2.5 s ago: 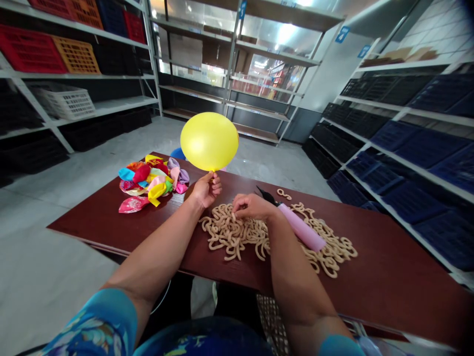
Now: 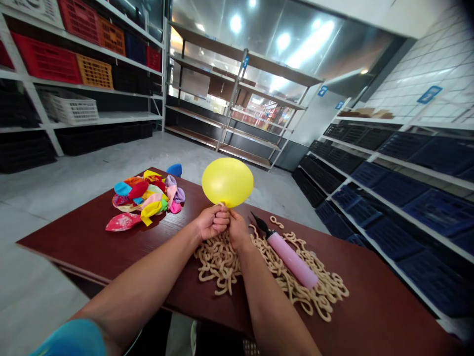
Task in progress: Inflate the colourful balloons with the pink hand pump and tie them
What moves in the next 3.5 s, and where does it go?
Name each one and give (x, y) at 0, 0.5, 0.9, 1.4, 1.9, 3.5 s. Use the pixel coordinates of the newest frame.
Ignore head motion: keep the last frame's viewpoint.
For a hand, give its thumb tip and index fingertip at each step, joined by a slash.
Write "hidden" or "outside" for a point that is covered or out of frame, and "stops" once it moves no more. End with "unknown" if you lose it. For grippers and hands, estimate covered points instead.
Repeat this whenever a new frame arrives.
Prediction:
yellow inflated balloon: (227, 182) (270, 205) (241, 183) (228, 185) stops
beige S-shaped hook: (221, 206) (223, 206) (221, 210) (222, 212) (224, 213) (225, 215)

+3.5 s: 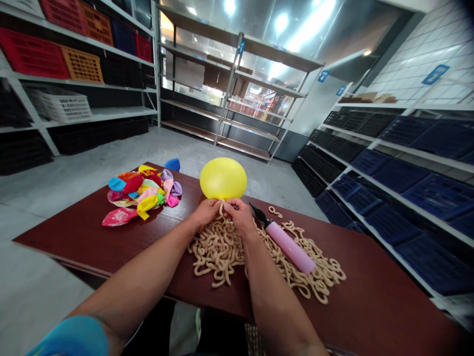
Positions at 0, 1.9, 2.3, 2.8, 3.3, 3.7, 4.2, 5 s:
yellow inflated balloon: (224, 179) (229, 177) (237, 169) (233, 176) (228, 182) (228, 182) hidden hidden
light pink balloon: hidden hidden hidden hidden (203, 181) (218, 197) (218, 200) (200, 191)
pink hand pump: (287, 244) (287, 244) (287, 244) (287, 244) (287, 244) (287, 244) (287, 244) (278, 235)
beige S-shaped hook: (221, 207) (221, 189) (229, 180) hidden hidden hidden hidden hidden
left hand: (225, 201)/(225, 211) (224, 191)/(224, 195) (235, 187)/(230, 190) (173, 190)/(167, 186) (201, 183)/(207, 185) (214, 198)/(222, 193) (221, 195)/(223, 209) (202, 189)/(205, 186)
right hand: (225, 203)/(226, 205) (234, 201)/(229, 204) (234, 200)/(229, 205) (231, 201)/(227, 206) (227, 200)/(224, 203) (220, 205)/(222, 201) (220, 203)/(218, 201) (274, 238)/(281, 231)

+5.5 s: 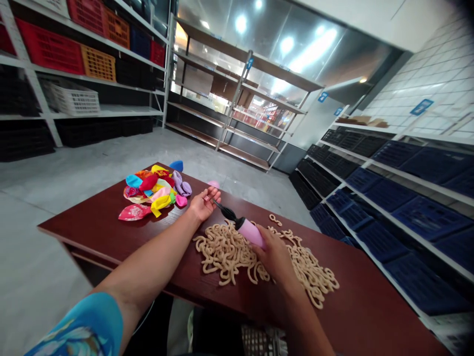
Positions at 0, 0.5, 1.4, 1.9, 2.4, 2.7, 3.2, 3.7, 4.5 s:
light pink balloon: (210, 198) (199, 196) (196, 196) (204, 187) (213, 133) (214, 128) (229, 160) (220, 102) (225, 124)
pink hand pump: (251, 233) (244, 229) (237, 218) (241, 215) (248, 210) stops
left hand: (208, 190)/(213, 188) (215, 191)/(216, 189) (208, 188)/(214, 193) (215, 176)/(224, 183) (229, 136)/(227, 154) (233, 129)/(231, 147) (245, 164)/(243, 178) (241, 123)/(235, 135) (245, 140)/(238, 154)
right hand: (255, 243)/(256, 225) (247, 238)/(250, 222) (238, 230)/(241, 211) (240, 228)/(251, 210) (248, 223)/(256, 216) stops

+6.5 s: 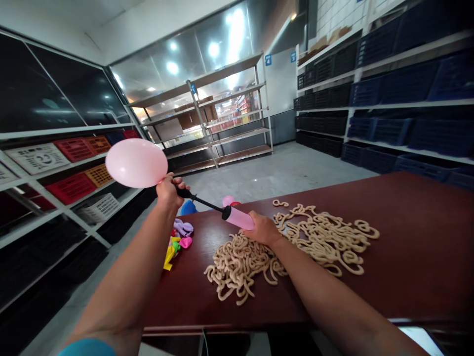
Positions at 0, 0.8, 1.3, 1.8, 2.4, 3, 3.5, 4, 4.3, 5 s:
light pink balloon: hidden (166, 180) (150, 181) (159, 176) (165, 184) (119, 174) (161, 190) (121, 178) (142, 185) (113, 176)

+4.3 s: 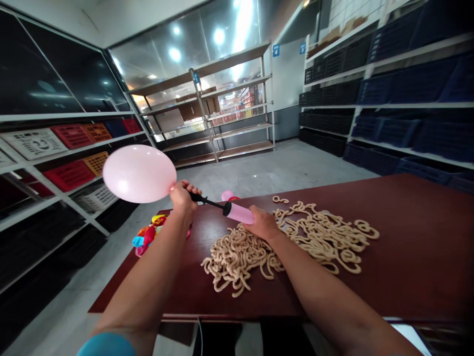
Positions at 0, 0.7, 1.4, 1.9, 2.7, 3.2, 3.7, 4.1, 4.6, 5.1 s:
light pink balloon: (139, 174) (109, 163) (157, 171) (133, 171) (109, 160) (162, 173) (106, 154) (159, 174) (91, 152) (155, 178)
left hand: (189, 184)/(186, 184) (174, 178)/(169, 177) (201, 188)/(197, 189) (186, 185)/(182, 185) (175, 178)/(172, 177) (206, 191)/(203, 191) (174, 177)/(170, 176) (207, 191)/(204, 193) (169, 174)/(165, 172) (204, 193)/(201, 194)

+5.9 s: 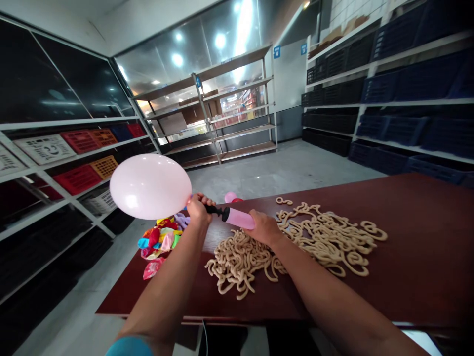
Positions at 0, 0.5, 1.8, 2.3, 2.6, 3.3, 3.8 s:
light pink balloon: (150, 186) (109, 169) hidden (204, 194) (226, 196) (240, 185) (231, 186)
pink hand pump: (239, 219) (239, 216) (300, 236) (288, 231) stops
left hand: (202, 196)/(200, 196) (183, 187)/(179, 187) unknown
right hand: (246, 228)/(251, 218) (247, 226)/(250, 216) (265, 219)/(265, 214) (213, 236)/(210, 221) (215, 232)/(212, 225) (219, 221)/(220, 224) (217, 224)/(217, 220)

